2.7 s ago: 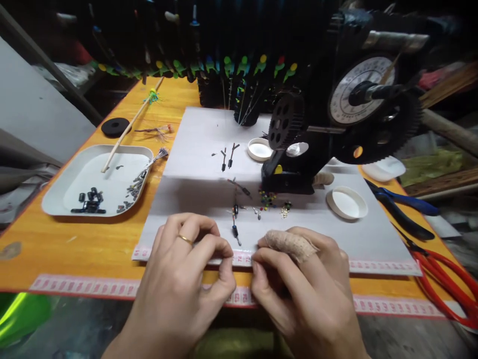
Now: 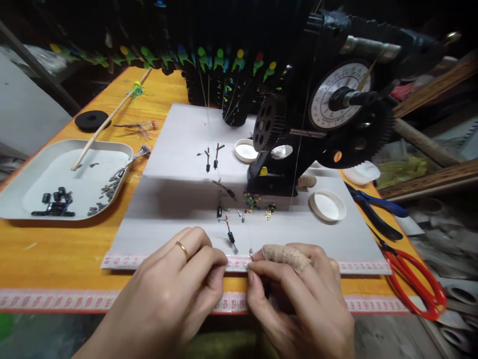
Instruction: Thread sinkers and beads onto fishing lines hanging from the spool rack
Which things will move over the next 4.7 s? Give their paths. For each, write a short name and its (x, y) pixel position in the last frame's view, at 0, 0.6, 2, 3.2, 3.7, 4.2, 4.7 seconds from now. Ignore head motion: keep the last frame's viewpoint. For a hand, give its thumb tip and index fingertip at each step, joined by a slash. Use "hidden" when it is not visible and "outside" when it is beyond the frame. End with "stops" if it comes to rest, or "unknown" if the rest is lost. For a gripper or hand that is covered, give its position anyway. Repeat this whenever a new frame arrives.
fishing line rig with black sinker and beads: (231, 237) (231, 237) (231, 237) (231, 237) (231, 237) (245, 303) (253, 328)
second fishing line rig with black sinker: hidden hidden (240, 273) hidden (268, 288) (270, 287) (267, 292)
left hand: (213, 263)/(225, 272) (196, 258)/(200, 271) (217, 280)/(227, 294) (190, 260)/(197, 269) (188, 263)/(198, 266) unknown
right hand: (258, 263)/(254, 270) (256, 267)/(253, 270) (261, 273)/(252, 278) (258, 270)/(253, 271) (258, 267)/(252, 270) outside/(265, 356) outside

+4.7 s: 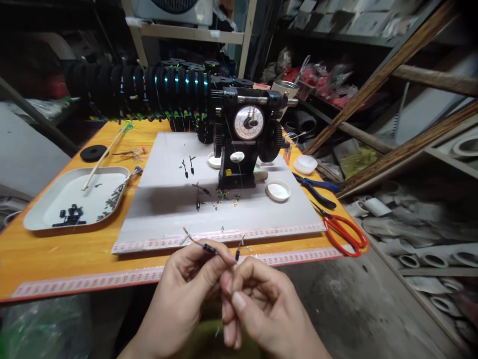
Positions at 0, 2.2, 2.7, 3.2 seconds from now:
red-handled scissors: (342, 232) hidden (231, 331) (343, 235)
fishing line rig with black sinker and beads: (209, 248) (186, 246) stops
left hand: (233, 256)/(234, 265) (196, 258)/(212, 269) (197, 256)/(212, 267) (193, 254)/(210, 273)

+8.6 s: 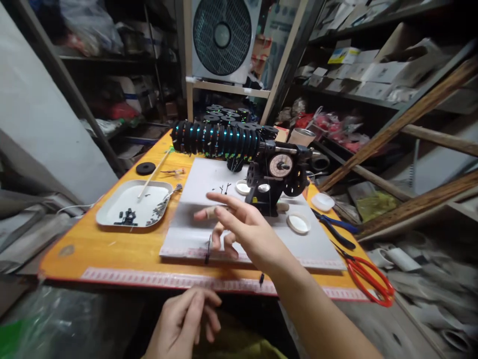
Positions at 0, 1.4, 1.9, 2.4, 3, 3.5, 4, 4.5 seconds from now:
fishing line rig with black sinker and beads: (207, 257) (208, 320) (199, 309) (205, 309) (205, 280) (209, 274) (208, 289) (203, 298)
left hand: (208, 292)/(219, 312) (208, 288)/(236, 319) (199, 314)/(181, 260) (196, 334)/(182, 267) (209, 237)/(228, 241) (209, 250)/(221, 286) (208, 265)/(220, 302) (207, 281)/(220, 312)
right hand: (212, 211)/(203, 202) (223, 222)/(221, 249) (197, 322)/(196, 316) (199, 323)/(203, 334) (236, 236)/(238, 250) (216, 205)/(236, 234) (217, 205)/(236, 235) (221, 207)/(238, 235)

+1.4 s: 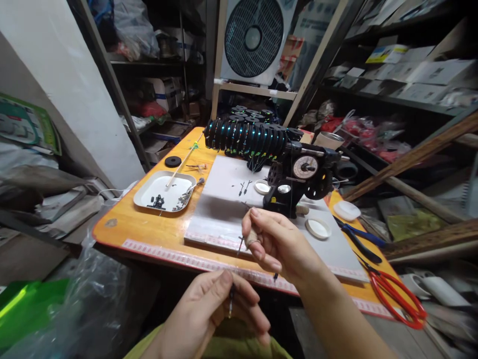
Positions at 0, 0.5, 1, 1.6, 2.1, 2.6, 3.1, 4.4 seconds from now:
fishing line rig with black sinker and beads: (232, 291) (220, 285) (226, 285) (227, 261) (233, 254) (232, 266) (227, 273) (220, 299)
left hand: (231, 267)/(256, 297) (221, 288)/(203, 243) (219, 303)/(205, 249) (232, 225)/(248, 232) (234, 234)/(243, 267) (233, 246)/(241, 280) (231, 261)/(240, 290) (213, 300)/(213, 253)
right hand: (249, 210)/(245, 234) (222, 292)/(218, 290) (224, 292)/(224, 305) (258, 226)/(259, 239) (244, 194)/(259, 223) (243, 195)/(258, 225) (248, 197)/(260, 225) (220, 281)/(221, 288)

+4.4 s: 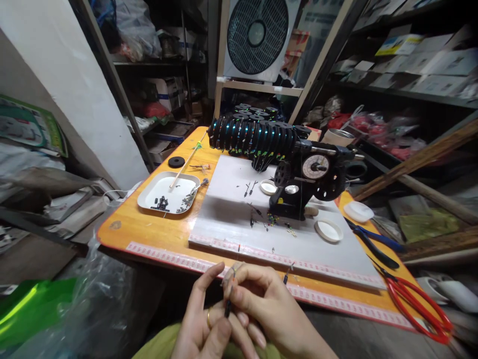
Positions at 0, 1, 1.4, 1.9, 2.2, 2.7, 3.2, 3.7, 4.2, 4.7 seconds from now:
fishing line rig with black sinker and beads: (227, 308) (227, 303) (227, 300) (235, 275) (243, 264) (241, 290) (239, 292) (235, 275) (256, 216) (259, 216)
left hand: (220, 310)/(219, 257) (219, 306)/(203, 251) (220, 302)/(205, 250) (245, 235)/(244, 251) (246, 237)/(247, 253) (246, 245)/(253, 260) (245, 255)/(251, 275) (237, 239)/(248, 251) (225, 237)/(216, 233) (234, 219)/(243, 205)
right hand: (228, 290)/(229, 296) (233, 262)/(232, 274) (233, 256)/(230, 272) (241, 262)/(241, 274) (266, 201)/(240, 212) (254, 192)/(262, 223) (256, 192)/(262, 222) (259, 194)/(260, 224) (258, 179)/(255, 168) (271, 180)/(260, 202)

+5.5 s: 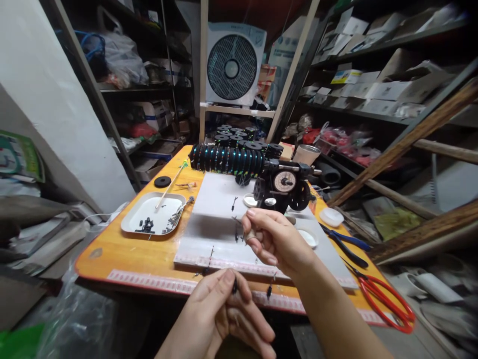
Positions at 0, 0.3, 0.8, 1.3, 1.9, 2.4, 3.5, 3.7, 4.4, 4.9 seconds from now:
fishing line rig with black sinker and beads: (235, 286) (233, 299) (230, 266) (231, 255) (226, 293) (225, 303) (237, 232) (229, 263) (230, 296) (221, 278)
left hand: (231, 270)/(247, 302) (230, 278)/(246, 315) (228, 235)/(243, 226) (241, 227)/(243, 250) (232, 260)/(244, 286) (227, 273)/(241, 306) (244, 203)/(248, 201) (246, 218)/(244, 234) (243, 259)/(242, 279) (230, 243)/(234, 255)
right hand: (246, 210)/(247, 231) (246, 210)/(245, 230) (243, 209)/(230, 218) (241, 189)/(239, 214) (242, 187)/(249, 214) (242, 191)/(249, 216) (243, 193)/(226, 199) (248, 188)/(241, 209) (243, 192)/(245, 211) (245, 197)/(241, 221)

